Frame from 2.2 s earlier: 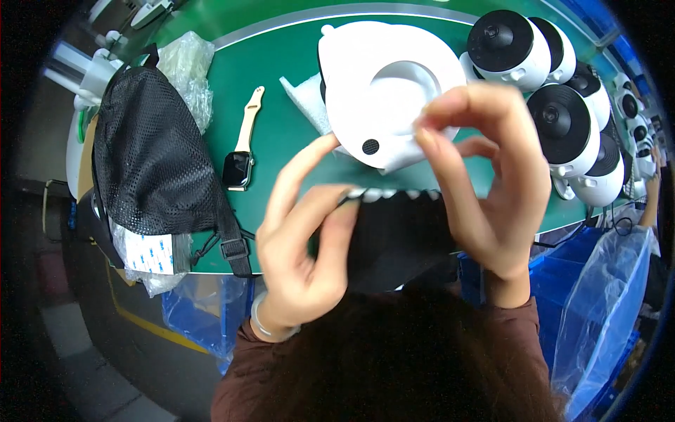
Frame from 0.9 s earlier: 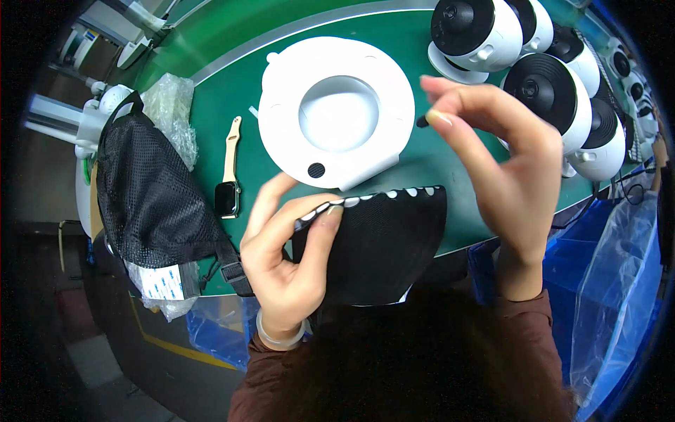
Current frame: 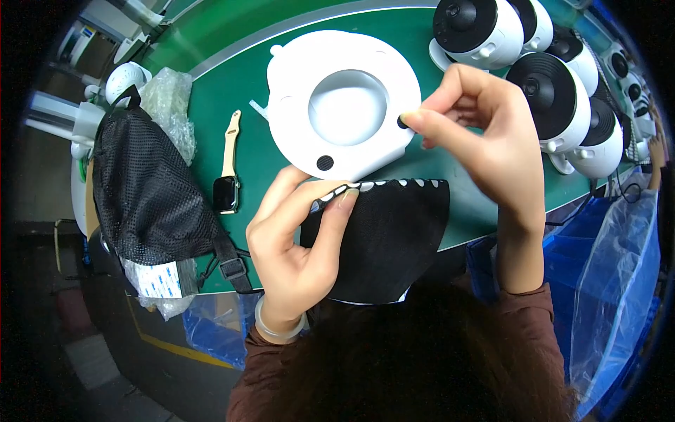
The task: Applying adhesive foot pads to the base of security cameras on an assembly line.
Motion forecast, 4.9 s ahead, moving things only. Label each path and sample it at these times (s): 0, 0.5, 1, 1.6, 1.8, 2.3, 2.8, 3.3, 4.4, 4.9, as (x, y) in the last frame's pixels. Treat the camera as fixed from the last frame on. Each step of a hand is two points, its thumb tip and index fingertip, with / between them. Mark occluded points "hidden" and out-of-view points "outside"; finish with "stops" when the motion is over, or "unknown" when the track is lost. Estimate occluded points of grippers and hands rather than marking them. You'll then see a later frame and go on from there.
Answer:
black sheet of adhesive foot pads: (382, 241) (374, 253) (371, 256) (366, 234) (362, 235) (361, 234) (346, 271) (357, 262) (340, 237) (345, 234)
white and black security camera: (344, 105) (344, 105) (344, 105) (344, 105) (344, 105) (344, 105) hidden hidden (311, 108) (303, 105)
round black foot pad: (403, 121) (394, 128) (394, 128) (394, 128) (394, 128) (394, 128) (394, 128) (394, 128) hidden (411, 136)
round black foot pad: hidden hidden (387, 236) (382, 67) (381, 67) (379, 65) (378, 71) (378, 71) (378, 71) hidden
round black foot pad: hidden hidden hidden hidden hidden hidden hidden (375, 228) (297, 108) hidden
left hand: (342, 201)/(340, 184) (327, 236)/(330, 218) (342, 221)/(337, 208) (328, 204)/(320, 187) (326, 204)/(318, 187) (326, 204)/(317, 187) (321, 261)/(320, 234) (338, 250)/(332, 230) (322, 223)/(316, 198) (323, 227)/(314, 203)
right hand: (411, 115)/(426, 111) (416, 228)/(409, 199) (409, 239)/(409, 237) (394, 59)/(393, 53) (396, 60)/(395, 54) (390, 57)/(402, 47) (398, 254)/(389, 225) (401, 228)/(401, 215) (323, 87)/(334, 79) (295, 121)/(306, 89)

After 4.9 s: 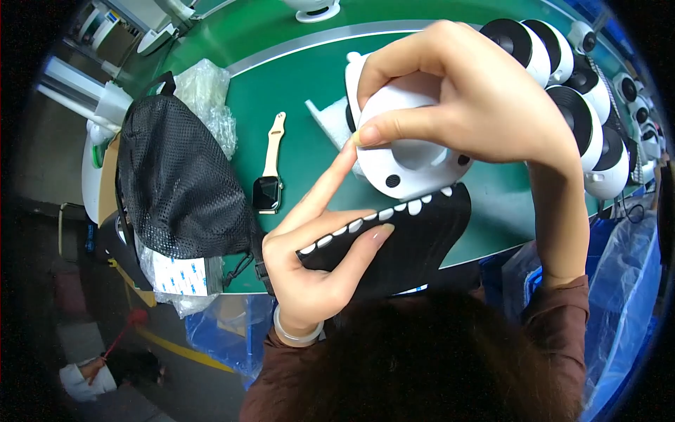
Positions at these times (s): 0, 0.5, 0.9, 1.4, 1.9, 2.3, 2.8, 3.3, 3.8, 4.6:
black sheet of adhesive foot pads: (399, 243) (394, 263) (396, 266) (399, 271) (389, 261) (394, 263) (407, 270) (398, 265) (409, 252) (394, 260)
white and black security camera: (406, 124) (245, 5) (272, 10) outside outside outside outside outside hidden hidden
white and black security camera: (313, 6) (313, 6) (313, 6) outside outside (417, 131) (411, 125) stops
round black foot pad: (463, 159) (281, 24) hidden hidden hidden hidden hidden hidden hidden hidden
left hand: (377, 235)/(372, 212) (376, 266)/(375, 251) (385, 269)/(386, 253) (381, 265)/(382, 252) (376, 247)/(374, 231) (372, 249)/(373, 233) (382, 251)/(382, 233) (383, 238)/(382, 223) (396, 226)/(389, 206) (378, 254)/(376, 234)
right hand: (369, 134)/(377, 105) (239, 26)/(240, 18) (319, 27)/(303, 31) (370, 27)/(382, 10) outside (360, 113)/(390, 70) (449, 247)/(460, 226) (455, 242)/(461, 239) (424, 167)/(428, 160) (439, 233)/(441, 196)

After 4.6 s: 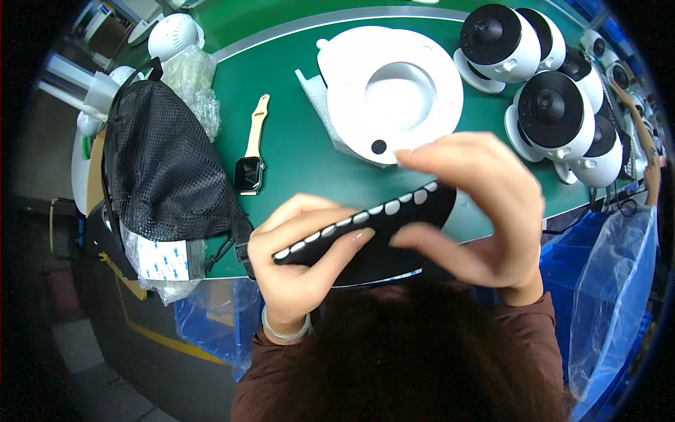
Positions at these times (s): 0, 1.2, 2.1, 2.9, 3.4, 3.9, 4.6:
black sheet of adhesive foot pads: (374, 238) (377, 237) (409, 218) (406, 217) (389, 223) (399, 253) (416, 264)
left hand: (358, 232)/(355, 210) (309, 217)/(304, 199) (368, 190)/(366, 169) (370, 190)/(371, 166) (348, 210)/(343, 191) (350, 223)/(345, 223) (376, 230)/(383, 224)
right hand: (421, 208)/(421, 165) (462, 204)/(467, 195) (452, 109)/(455, 104) (449, 113)/(454, 107) (476, 155)/(492, 102) (410, 238)/(420, 194) (423, 234)/(428, 218)

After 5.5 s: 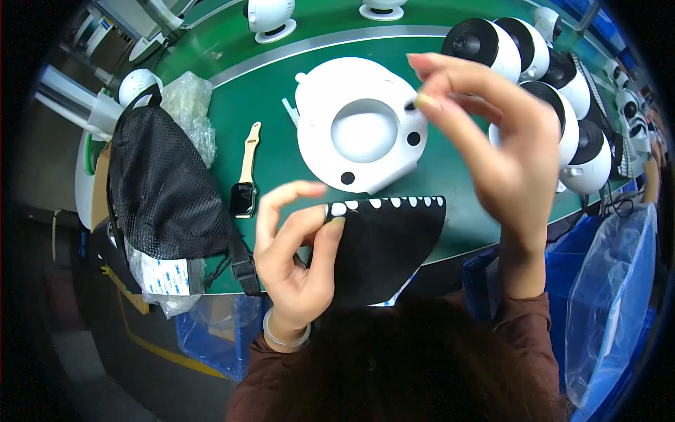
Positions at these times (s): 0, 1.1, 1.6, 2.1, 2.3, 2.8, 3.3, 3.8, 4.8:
black sheet of adhesive foot pads: (378, 247) (376, 240) (360, 260) (354, 269) (358, 270) (342, 263) (364, 249) (368, 254) (353, 269)
white and black security camera: (361, 124) (361, 124) (361, 124) (361, 124) (361, 124) (361, 124) (358, 124) (353, 130) (224, 28)
round black foot pad: (347, 178) (347, 178) (347, 178) (347, 178) (347, 178) (347, 178) (347, 178) (347, 178) (234, 51)
round black foot pad: (413, 138) (413, 138) (413, 138) (413, 138) (413, 138) (413, 138) (413, 138) (413, 138) (253, 25)
round black foot pad: (410, 105) (397, 92) (396, 85) (396, 85) (396, 85) (396, 85) hidden hidden hidden
round black foot pad: hidden hidden hidden hidden (347, 222) (331, 241) (334, 135) (328, 138) (202, 47)
left hand: (331, 221)/(328, 216) (336, 206)/(333, 199) (319, 232)/(319, 220) (321, 233)/(318, 226) (320, 231)/(316, 228) (307, 215)/(299, 214) (337, 209)/(331, 204) (338, 216)/(332, 215) (314, 246)/(310, 246)
right hand: (430, 112)/(428, 101) (410, 82)/(407, 51) (373, 235)/(363, 209) (378, 230)/(373, 223) (374, 227)/(369, 217) (368, 216)/(363, 208) (355, 125)/(361, 114) (340, 133)/(353, 122) (229, 25)/(233, 8)

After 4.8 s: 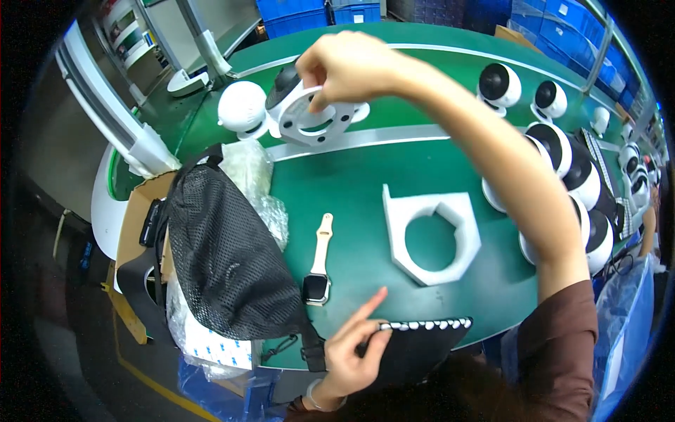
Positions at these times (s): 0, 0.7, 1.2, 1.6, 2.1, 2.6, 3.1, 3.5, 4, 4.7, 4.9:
black sheet of adhesive foot pads: (417, 346) (431, 345) (430, 341) (428, 341) (417, 352) (421, 345) (444, 349) (454, 350) (438, 340) (451, 336) (452, 336)
white and black security camera: (309, 108) (332, 96) (345, 87) (364, 84) (364, 84) (364, 84) hidden hidden hidden hidden hidden
white and black security camera: (243, 109) (243, 109) (243, 109) (301, 93) (311, 122) (459, 258) (451, 248) stops
round black foot pad: hidden hidden hidden hidden hidden hidden hidden hidden (455, 337) (435, 291) (434, 288)
left hand: (385, 329)/(381, 328) (395, 341)/(395, 333) (396, 335)/(392, 332) (393, 335)/(389, 331) (382, 335)/(380, 332) (382, 321)/(381, 313) (415, 333)/(410, 317) (430, 331)/(437, 326) (417, 318)/(418, 312) (439, 308)/(448, 294) (440, 310)/(450, 293)
right hand: (319, 109)/(324, 90) (361, 124)/(354, 118) (348, 124)/(356, 120) (313, 141)/(313, 130) (274, 115)/(299, 97) (416, 216)/(435, 200) (464, 336)/(471, 313) (474, 328)/(480, 320) (466, 328)/(473, 329) (455, 284)/(454, 280) (455, 281)/(453, 275)

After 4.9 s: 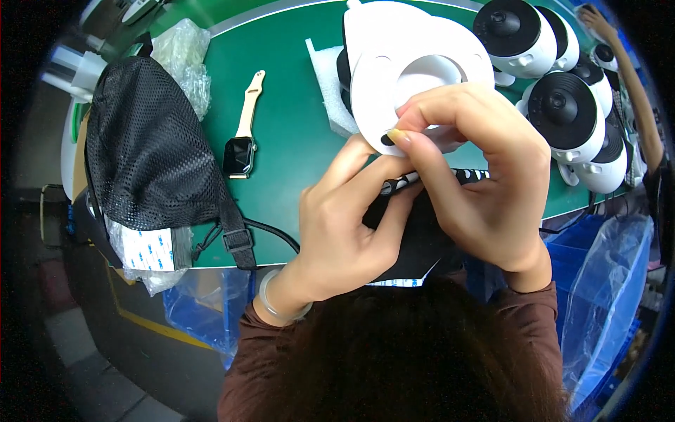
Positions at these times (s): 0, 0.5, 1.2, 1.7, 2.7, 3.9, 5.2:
black sheet of adhesive foot pads: (422, 230) (399, 234) (394, 253) (418, 219) (396, 230) (396, 222) (378, 250)
round black foot pad: hidden hidden hidden hidden hidden (467, 63) (451, 64)
left hand: (405, 188)/(417, 159) (362, 222)/(367, 206) (377, 227)/(384, 209) (386, 197)/(387, 173) (352, 223)/(355, 202) (356, 213)/(356, 190) (338, 247)/(340, 216)
right hand: (425, 137)/(420, 124) (451, 192)/(453, 149) (434, 223)/(435, 216) (486, 127)/(487, 118) (474, 138)/(470, 120) (487, 59)/(482, 53) (444, 225)/(438, 205)

